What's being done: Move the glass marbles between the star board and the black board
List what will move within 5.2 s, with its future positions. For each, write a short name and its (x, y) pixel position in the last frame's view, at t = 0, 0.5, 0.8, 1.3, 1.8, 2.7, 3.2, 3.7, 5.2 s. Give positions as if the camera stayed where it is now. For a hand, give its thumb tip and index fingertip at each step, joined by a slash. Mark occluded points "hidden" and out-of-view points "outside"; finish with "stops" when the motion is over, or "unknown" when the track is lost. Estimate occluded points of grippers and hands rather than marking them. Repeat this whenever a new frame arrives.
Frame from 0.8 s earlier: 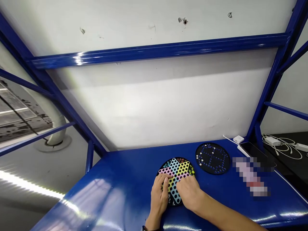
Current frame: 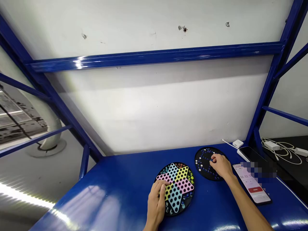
left hand: (165, 184)/(170, 187) (164, 184)/(169, 186) (164, 184)/(168, 185) (164, 184)/(168, 185) (164, 184)/(168, 186) (164, 184)/(169, 186) (164, 184)/(169, 186) (163, 184)/(169, 187) (191, 175)/(194, 173)
right hand: (212, 160)/(211, 159) (188, 198)/(186, 196) (189, 196)/(185, 200) (186, 202)/(182, 201) (186, 204)/(184, 204) (196, 183)/(193, 182) (183, 205)/(184, 201) (182, 205)/(182, 201) (207, 164)/(207, 164)

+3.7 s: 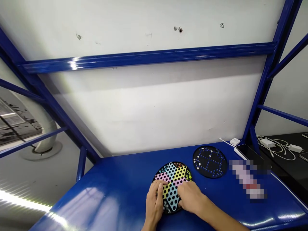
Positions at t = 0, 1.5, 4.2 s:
left hand: (161, 184)/(168, 187) (189, 174)/(192, 172) (187, 174)/(190, 174)
right hand: (181, 204)/(180, 200) (205, 163)/(205, 163) (204, 164)/(204, 166)

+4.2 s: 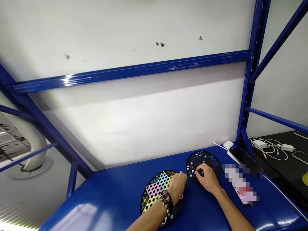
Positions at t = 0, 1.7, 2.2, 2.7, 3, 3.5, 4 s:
right hand: (196, 171)/(196, 174) (197, 168)/(199, 174) (197, 167)/(200, 173) stops

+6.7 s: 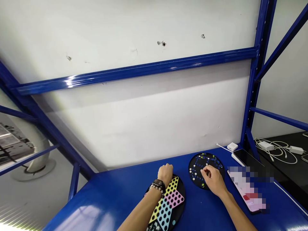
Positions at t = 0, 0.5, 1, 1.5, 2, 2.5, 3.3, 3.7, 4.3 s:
left hand: (168, 174)/(171, 172) (192, 174)/(193, 174) (170, 174)/(170, 174) (168, 177)/(171, 178) (174, 177)/(176, 179) (173, 177)/(177, 179) (175, 174)/(177, 175) (199, 172)/(205, 172) (151, 185)/(156, 184)

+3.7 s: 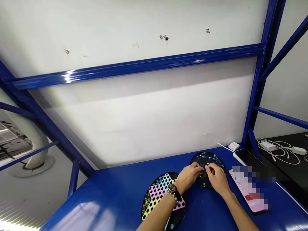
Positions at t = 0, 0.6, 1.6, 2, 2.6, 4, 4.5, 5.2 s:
left hand: (201, 172)/(206, 171) (152, 184)/(157, 182) (157, 184)/(159, 175) (158, 185)/(160, 175) (159, 173)/(156, 172) (168, 169)/(169, 168) (173, 166)/(177, 166) (154, 184)/(158, 184)
right hand: (205, 166)/(207, 174) (205, 166)/(208, 175) (204, 167)/(208, 177) (203, 168)/(207, 176) (200, 166)/(201, 173) (206, 153)/(202, 158) (210, 155)/(207, 159) (209, 154)/(206, 160)

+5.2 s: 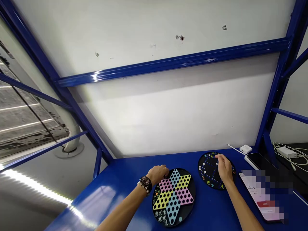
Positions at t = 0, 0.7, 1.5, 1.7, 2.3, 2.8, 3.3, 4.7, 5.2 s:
round star-pattern checkers board: (174, 196) (174, 196) (174, 196) (174, 196) (174, 196) (177, 200) (179, 185) stops
handful of glass marbles: hidden hidden hidden hidden (216, 167) hidden hidden (210, 175) hidden
left hand: (164, 177)/(167, 177) (162, 178)/(169, 179) (167, 176)/(167, 182) (169, 174)/(169, 176) (190, 165)/(192, 162) (158, 196)/(162, 191) (163, 178)/(167, 175) (207, 170)/(208, 169) (159, 184)/(166, 180)
right hand: (219, 154)/(215, 159) (217, 154)/(216, 162) (217, 154)/(213, 160) (216, 153)/(213, 160) (213, 156)/(211, 162) (215, 156)/(213, 163) (214, 156)/(213, 164) (205, 161)/(204, 166) (215, 156)/(212, 159)

